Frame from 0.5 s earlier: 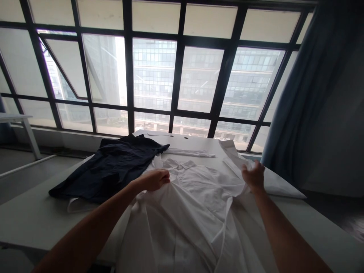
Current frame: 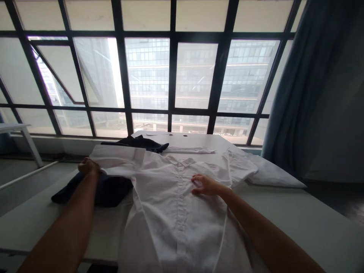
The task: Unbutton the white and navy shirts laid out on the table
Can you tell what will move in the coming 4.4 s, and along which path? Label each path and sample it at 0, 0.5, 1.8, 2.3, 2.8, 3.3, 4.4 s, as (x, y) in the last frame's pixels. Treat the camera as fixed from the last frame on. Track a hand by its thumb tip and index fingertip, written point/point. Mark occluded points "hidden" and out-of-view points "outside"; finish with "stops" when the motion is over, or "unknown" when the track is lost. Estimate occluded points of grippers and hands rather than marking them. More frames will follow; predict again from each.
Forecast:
left hand: (85, 145)/(97, 157) (171, 190)/(172, 184) (184, 182)/(180, 187) (180, 183)/(180, 186) (183, 184)/(182, 187) (173, 172)/(172, 176) (184, 193)/(184, 196)
right hand: (192, 192)/(190, 182) (181, 195)/(173, 194) (181, 183)/(183, 185) (182, 184)/(183, 186) (185, 186)/(185, 189) (180, 191)/(191, 200) (186, 192)/(188, 196)

